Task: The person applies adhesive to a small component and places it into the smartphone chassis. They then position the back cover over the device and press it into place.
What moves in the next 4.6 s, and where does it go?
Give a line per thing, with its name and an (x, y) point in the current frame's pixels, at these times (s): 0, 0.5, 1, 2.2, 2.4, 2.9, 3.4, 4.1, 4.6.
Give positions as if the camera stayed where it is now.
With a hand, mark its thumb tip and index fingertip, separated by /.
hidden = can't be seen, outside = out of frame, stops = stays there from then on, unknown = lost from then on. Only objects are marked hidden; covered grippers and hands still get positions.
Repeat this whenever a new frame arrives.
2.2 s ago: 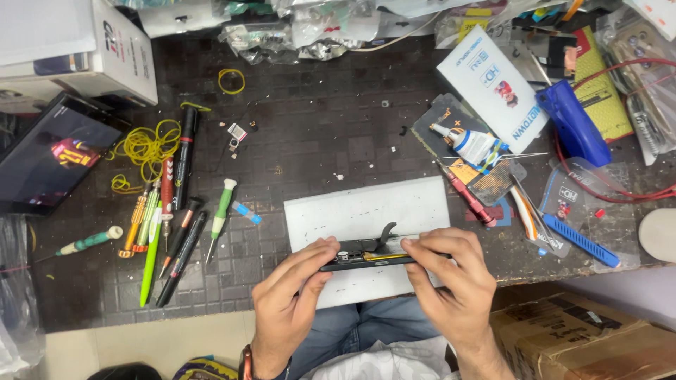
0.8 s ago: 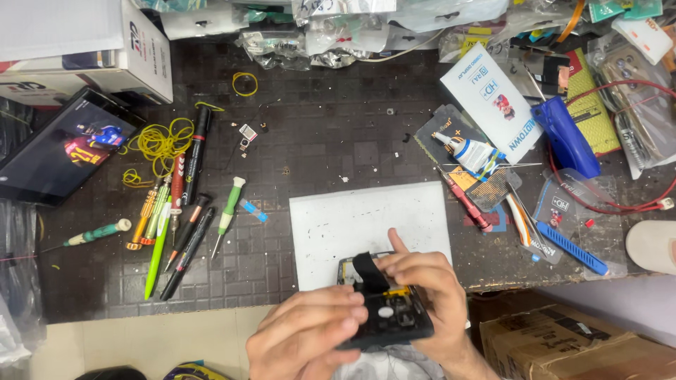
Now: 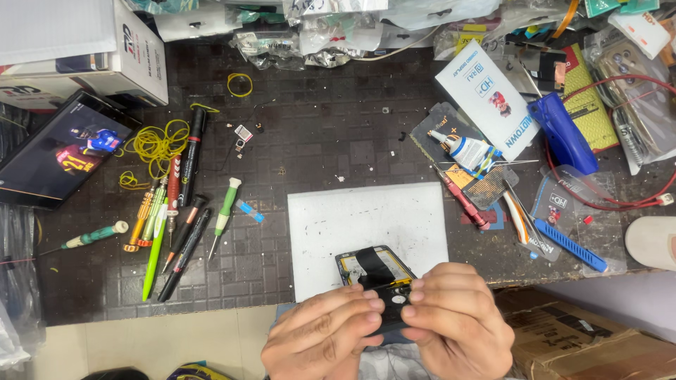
black smartphone with exposed battery: (380, 290) (405, 293) (407, 262) (399, 259) (402, 259) (404, 257) stops
left hand: (395, 333)/(375, 317) (333, 283)/(326, 256) (326, 286)/(318, 253) (386, 278)/(382, 261) (384, 276)/(378, 261) (372, 275)/(367, 254) (373, 274)/(368, 249) (356, 270)/(353, 258) (353, 267)/(347, 266)
right hand: (393, 329)/(407, 305) (437, 311)/(441, 320) (459, 262)/(467, 256) (428, 264)/(443, 258) (428, 264)/(442, 260) (452, 260)/(454, 247) (463, 254)/(467, 250) (466, 256)/(479, 237) (468, 255)/(472, 249)

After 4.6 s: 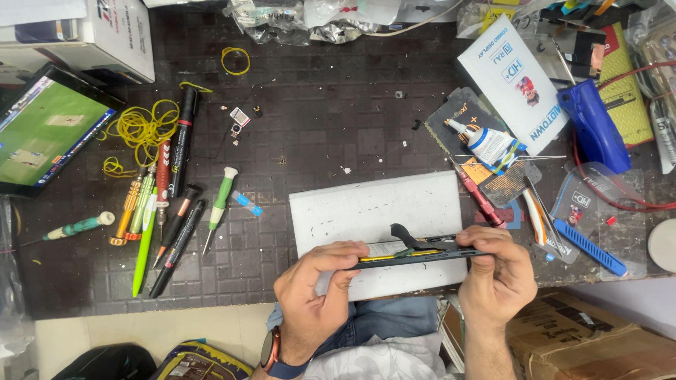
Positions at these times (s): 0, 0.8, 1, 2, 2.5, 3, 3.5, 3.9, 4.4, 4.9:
black smartphone with exposed battery: (414, 253) (404, 256) (403, 256) (411, 257) (404, 267) (416, 274) (405, 280) (417, 277) (407, 252) (403, 246)
left hand: (356, 262)/(350, 261) (353, 265)/(347, 262) (353, 264)/(347, 260) (353, 269)/(356, 255) (337, 286)/(339, 230) (365, 276)/(373, 251) (369, 270)/(374, 246) (369, 278)/(371, 250) (359, 262)/(357, 243) (360, 256)/(357, 233)
right hand: (477, 251)/(481, 245) (445, 253)/(457, 252) (446, 252)/(456, 250) (417, 266)/(423, 252) (409, 282)/(413, 276) (437, 283)/(450, 273) (395, 330)/(418, 310) (496, 306)/(495, 290) (466, 248)/(482, 238) (446, 248)/(457, 240)

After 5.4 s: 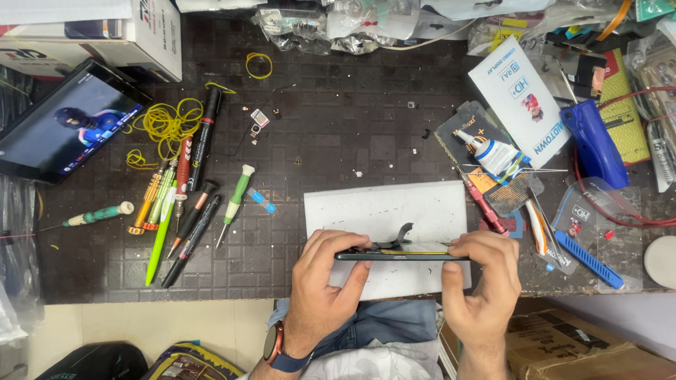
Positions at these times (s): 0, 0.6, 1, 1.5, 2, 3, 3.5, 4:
black smartphone with exposed battery: (407, 253) (408, 254) (408, 252) (407, 252) (406, 252) (398, 264) (396, 246) (394, 247)
left hand: (366, 259)/(363, 238) (366, 263)/(362, 241) (367, 261)/(362, 238) (367, 261)/(362, 240) (367, 259)/(362, 238) (348, 292)/(349, 238) (329, 278)/(327, 225) (326, 265)/(333, 226)
right hand: (448, 257)/(456, 248) (419, 255)/(429, 254) (447, 257)/(455, 251) (452, 256)/(455, 251) (434, 262)/(439, 250) (429, 278)/(424, 279) (418, 267)/(420, 266) (412, 274)/(416, 265)

